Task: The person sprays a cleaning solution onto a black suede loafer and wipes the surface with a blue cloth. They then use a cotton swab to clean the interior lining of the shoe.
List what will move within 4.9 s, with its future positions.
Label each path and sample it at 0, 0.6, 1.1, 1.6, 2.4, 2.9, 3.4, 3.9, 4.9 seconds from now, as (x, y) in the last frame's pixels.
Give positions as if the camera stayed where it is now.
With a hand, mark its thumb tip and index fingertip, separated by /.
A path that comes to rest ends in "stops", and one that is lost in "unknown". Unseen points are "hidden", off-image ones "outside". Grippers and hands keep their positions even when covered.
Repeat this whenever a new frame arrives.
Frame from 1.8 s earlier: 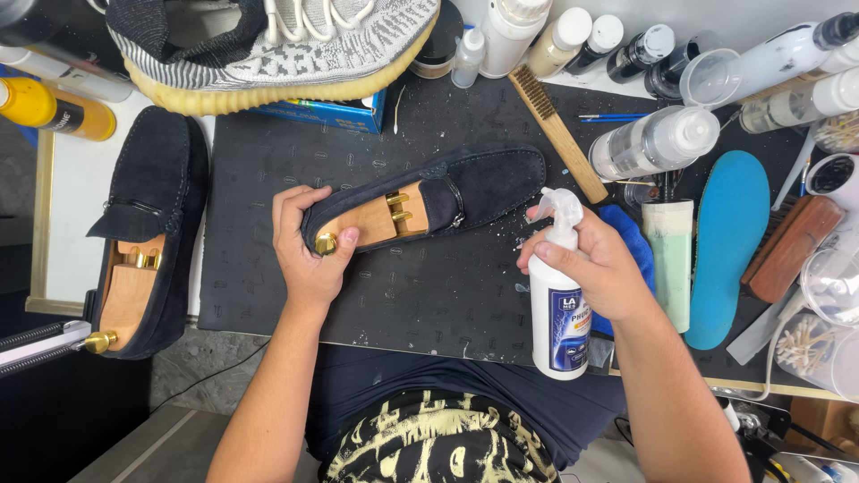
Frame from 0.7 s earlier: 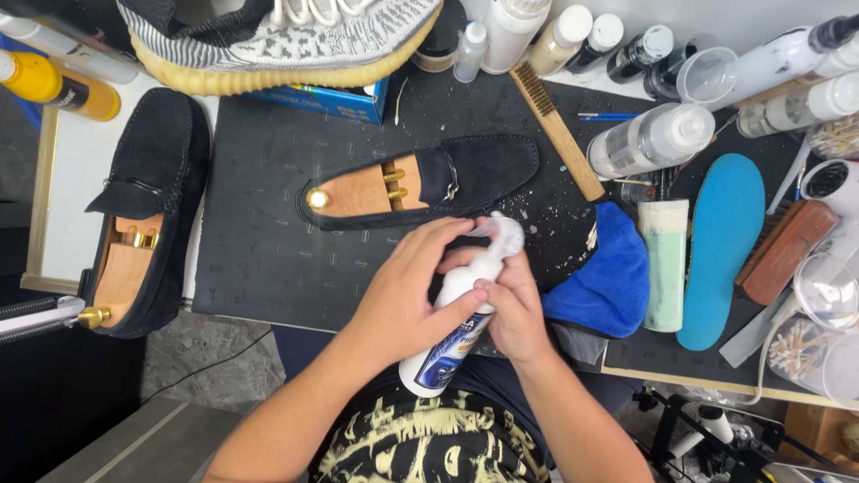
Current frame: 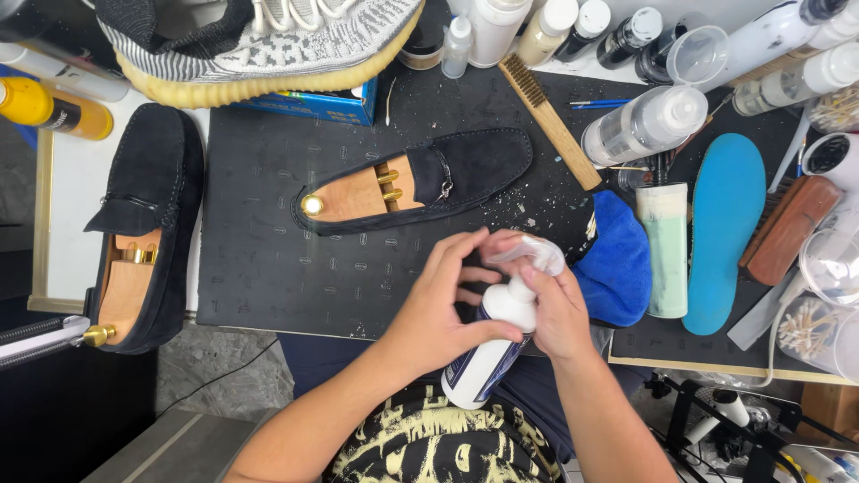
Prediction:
black suede loafer with shoe tree: (415, 181) (412, 169) (411, 164) (406, 163) (415, 168) (416, 168) (416, 167) (422, 166) (423, 175)
white spray bottle with blue label: (493, 331) (477, 311) (499, 277) (504, 270) (486, 283) (503, 263) (481, 287) (481, 287) (536, 285)
left hand: (514, 340)/(482, 233) (327, 175)/(334, 162) (320, 163)/(334, 157) (312, 164)/(323, 163) (328, 190)/(336, 191) (333, 196)/(342, 200) (334, 192)/(330, 175) (349, 210)/(372, 199) (369, 211)/(366, 209)
right hand: (525, 268)/(507, 243) (509, 234)/(498, 222) (549, 182)/(533, 185) (554, 182)/(544, 177) (521, 190)/(503, 189) (542, 158)/(526, 163) (502, 191)/(485, 192) (506, 192)/(491, 191) (492, 217)/(487, 213)

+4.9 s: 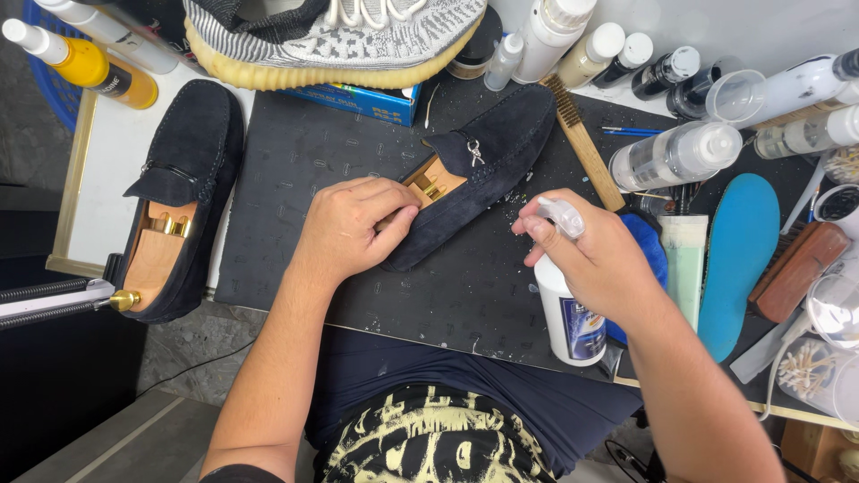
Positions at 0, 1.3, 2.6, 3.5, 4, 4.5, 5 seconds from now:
black suede loafer with shoe tree: (466, 180) (454, 172) (455, 168) (444, 173) (446, 183) (441, 185) (436, 188)
white spray bottle with blue label: (569, 294) (577, 276) (601, 242) (526, 309) (530, 318) (514, 331) (489, 340)
left hand: (414, 207)/(411, 205) (404, 195)/(399, 193) (402, 193)/(399, 189) (332, 171)/(361, 207) (344, 205)/(375, 230) (333, 205)/(374, 226) (327, 203)/(374, 218)
right hand: (533, 225)/(526, 222) (516, 215)/(520, 218) (559, 150)/(556, 164) (459, 243)/(465, 242) (475, 268)/(468, 237) (456, 286)/(458, 268) (425, 301)/(430, 280)

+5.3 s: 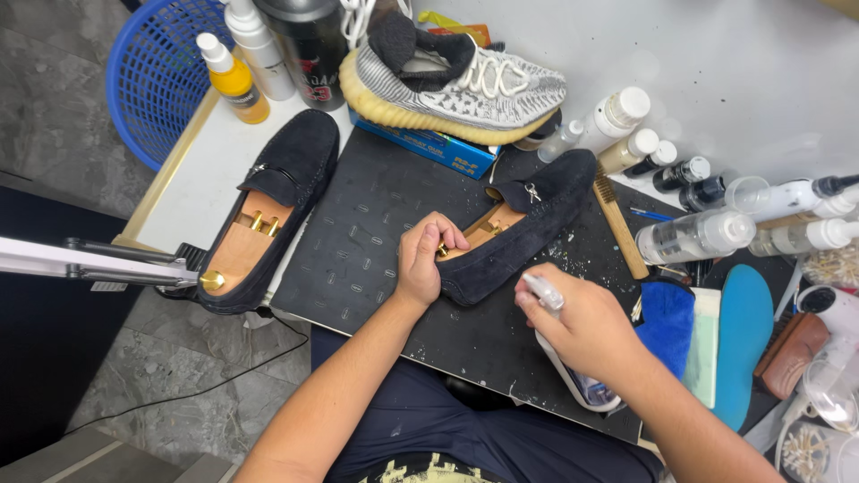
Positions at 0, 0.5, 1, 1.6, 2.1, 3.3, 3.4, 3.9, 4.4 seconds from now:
white spray bottle with blue label: (574, 354) (576, 347) (603, 341) (618, 349) (598, 359) (538, 355) (536, 351) (525, 337) (540, 336)
right hand: (522, 300)/(523, 295) (513, 303)/(518, 290) (558, 275)/(556, 276) (572, 282)/(568, 283) (537, 300)/(539, 300) (484, 338)/(497, 319) (482, 332)/(495, 317) (469, 317)/(484, 307) (478, 301)/(490, 293)

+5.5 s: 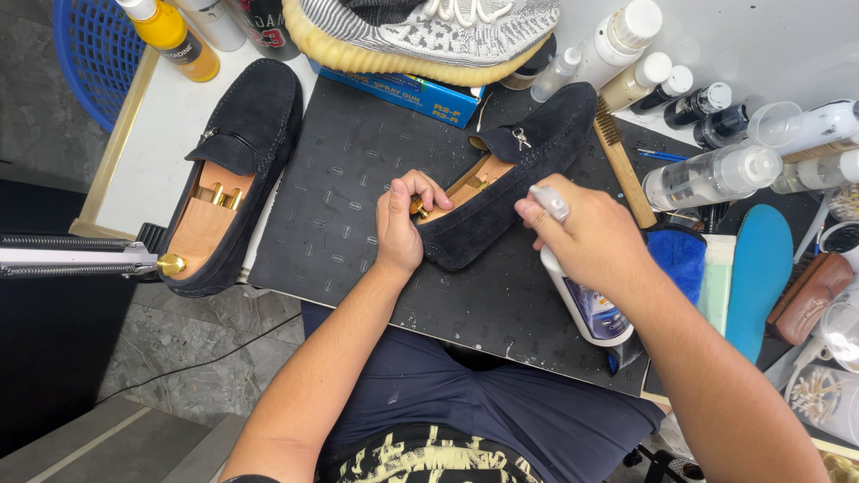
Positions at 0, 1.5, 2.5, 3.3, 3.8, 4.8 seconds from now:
black suede loafer with shoe tree: (505, 178) (506, 180) (532, 189) (509, 215) stops
white spray bottle with blue label: (582, 280) (600, 292) (644, 289) (599, 341) (597, 332) (610, 309)
left hand: (390, 181)/(427, 210) (399, 179)/(425, 209) (487, 242)/(461, 250) (446, 197)/(426, 176) (451, 200)/(428, 178) (443, 228)/(422, 188)
right hand: (524, 206)/(532, 208) (558, 239)/(553, 217) (655, 266)/(677, 232) (549, 307)/(547, 275) (538, 296)/(539, 272) (575, 260)/(559, 238)

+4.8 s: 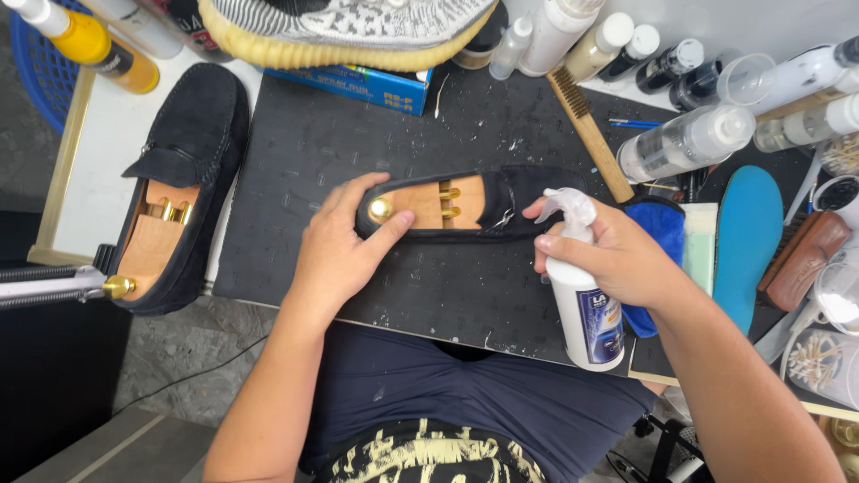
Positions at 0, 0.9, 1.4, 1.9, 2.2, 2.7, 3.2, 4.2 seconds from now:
black suede loafer with shoe tree: (475, 204) (452, 198) (447, 201) (446, 194) (446, 195) (447, 198) (464, 209) (461, 205)
white spray bottle with blue label: (584, 293) (567, 291) (604, 277) (603, 285) (598, 285) (602, 275) (622, 255) (607, 259)
left hand: (405, 220)/(381, 180) (417, 248)/(354, 202) (388, 252)/(350, 177) (388, 250)/(349, 175) (386, 247)/(348, 174) (408, 267)/(353, 214) (419, 286)/(380, 225) (384, 243)/(394, 212)
right hand: (544, 243)/(529, 221) (527, 239)/(518, 219) (585, 214)/(577, 190) (586, 216)/(574, 205) (578, 222)/(570, 208) (576, 229)/(568, 205) (605, 212)/(580, 176) (563, 196)/(568, 187)

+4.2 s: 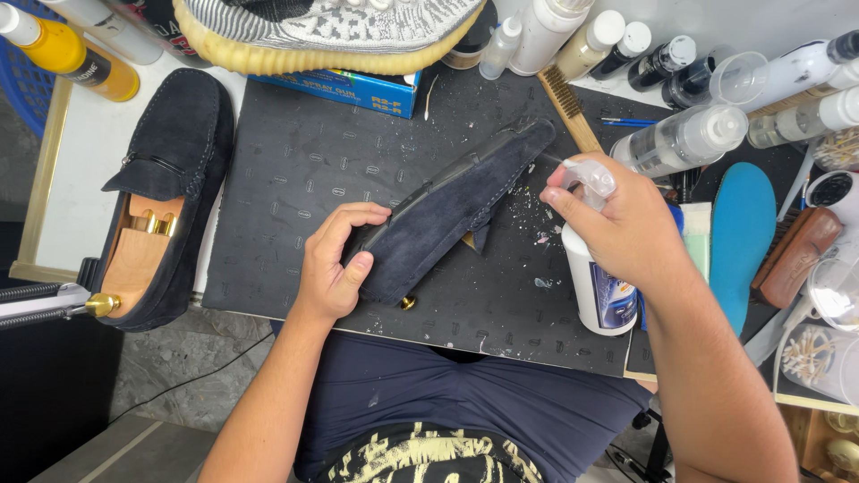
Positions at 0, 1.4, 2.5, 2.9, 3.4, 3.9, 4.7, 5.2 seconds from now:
white spray bottle with blue label: (599, 262) (590, 266) (557, 285) (567, 288) (549, 281) (518, 281) (523, 286) (528, 295)
right hand: (552, 198)/(557, 189) (541, 195)/(541, 190) (503, 251)/(510, 242) (510, 237)/(516, 224) (490, 229)/(499, 217) (466, 258)/(476, 242) (465, 244)/(475, 229) (475, 276)/(487, 260)

